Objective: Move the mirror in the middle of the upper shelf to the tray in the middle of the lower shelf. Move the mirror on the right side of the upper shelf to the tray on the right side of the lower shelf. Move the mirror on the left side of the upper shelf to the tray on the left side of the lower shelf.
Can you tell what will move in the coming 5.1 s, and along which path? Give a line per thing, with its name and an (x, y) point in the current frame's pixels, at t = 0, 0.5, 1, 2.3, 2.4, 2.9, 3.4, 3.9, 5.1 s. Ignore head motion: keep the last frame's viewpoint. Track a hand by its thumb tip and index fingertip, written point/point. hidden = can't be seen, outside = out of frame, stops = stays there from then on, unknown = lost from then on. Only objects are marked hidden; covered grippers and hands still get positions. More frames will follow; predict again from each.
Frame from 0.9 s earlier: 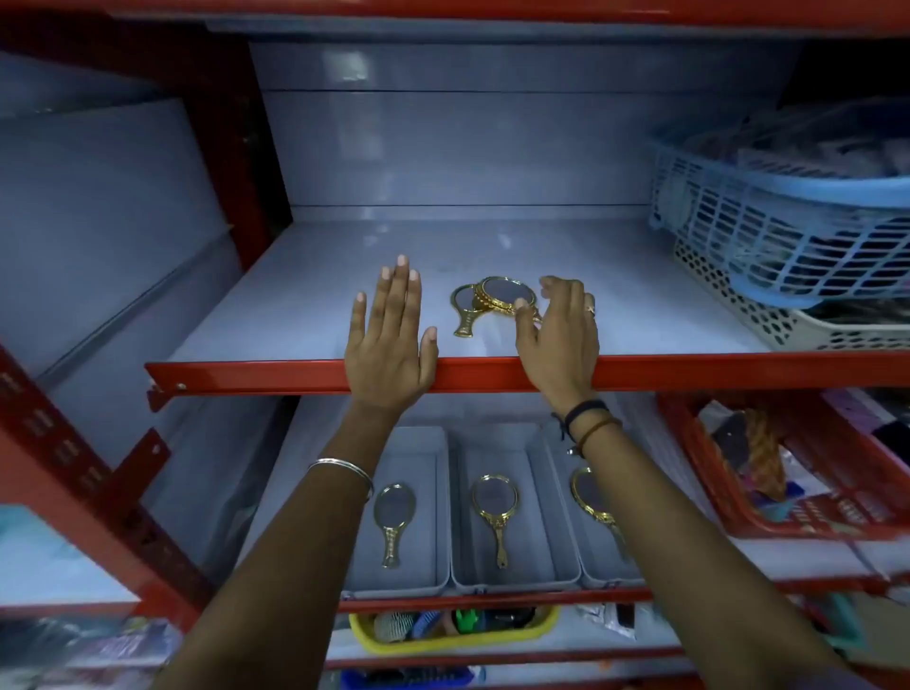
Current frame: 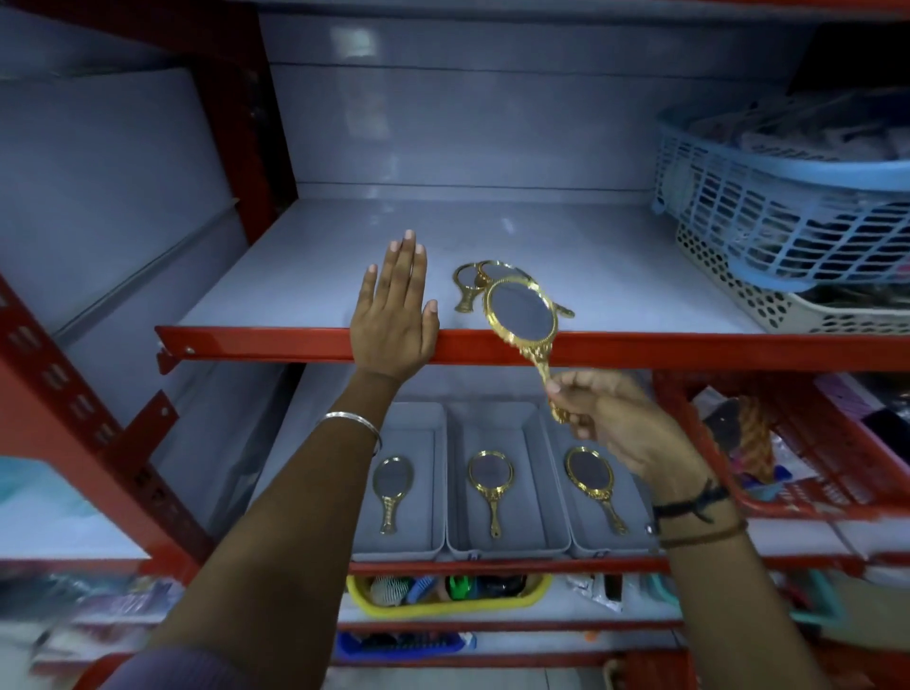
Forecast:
round gold hand mirror: (528, 330) (490, 476) (488, 485) stops
ornate oval gold hand mirror: (512, 280) (512, 280) (512, 280) (588, 300) (598, 356) (596, 466) (595, 474) stops
small gold hand mirror: (471, 283) (471, 283) (471, 283) (471, 283) (471, 283) (471, 283) (471, 283) (473, 281) (449, 432)
left hand: (427, 299)/(410, 244) (427, 297)/(407, 243) (427, 295)/(406, 243) (428, 300)/(409, 249) (427, 298)/(410, 248) (424, 295)/(405, 243) (425, 293)/(406, 242) (412, 301)/(391, 252) (385, 301)/(370, 251)
right hand: (541, 389)/(539, 393) (494, 511)/(498, 514) (489, 455)/(500, 471) (603, 363)/(604, 363) (619, 421)/(622, 422) (606, 499)/(612, 503) (612, 491)/(619, 503) (478, 279)/(491, 294) (451, 469)/(457, 472)

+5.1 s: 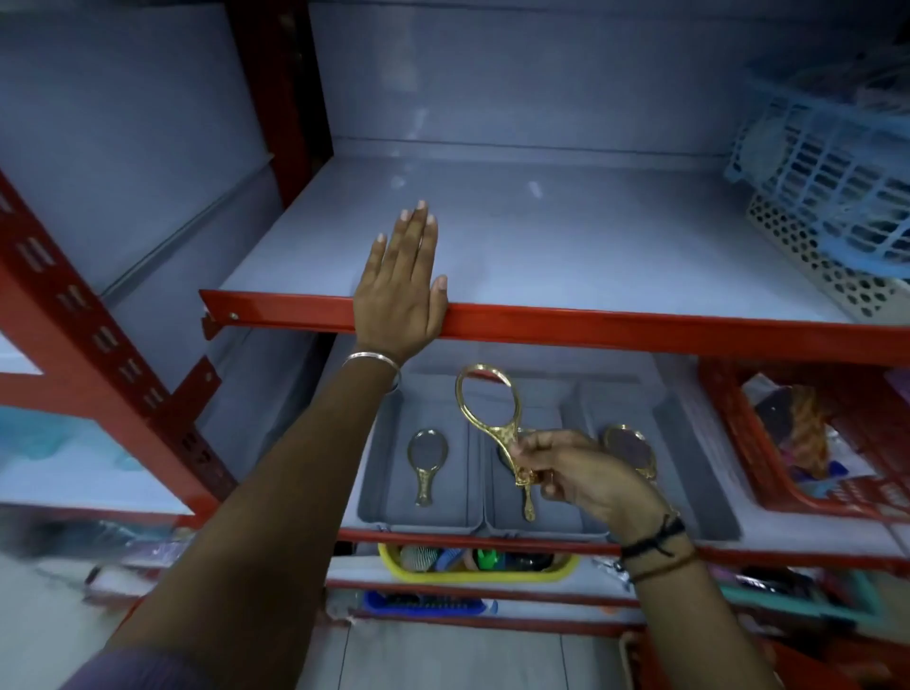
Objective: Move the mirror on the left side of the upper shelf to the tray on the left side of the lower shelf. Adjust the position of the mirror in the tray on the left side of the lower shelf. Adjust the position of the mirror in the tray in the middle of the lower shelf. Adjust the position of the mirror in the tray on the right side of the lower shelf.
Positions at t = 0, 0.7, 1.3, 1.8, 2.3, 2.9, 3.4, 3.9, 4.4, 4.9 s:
small gold hand mirror: (495, 413) (423, 458) stops
left hand: (437, 273)/(423, 218) (438, 276)/(424, 222) (401, 454)/(410, 433) (412, 476)/(409, 482) (408, 479)/(410, 485) (496, 451)/(503, 453) (519, 489)/(520, 496) (519, 492)/(524, 495) (520, 466)/(518, 470) (637, 496)/(634, 499)
right hand: (503, 454)/(511, 459) (412, 480)/(430, 483) (436, 484)/(429, 497) (434, 486)/(426, 491) (434, 486)/(425, 491) (535, 466)/(531, 469) (541, 494)/(528, 493) (540, 492)/(531, 491) (545, 474)/(548, 473) (656, 481)/(661, 495)

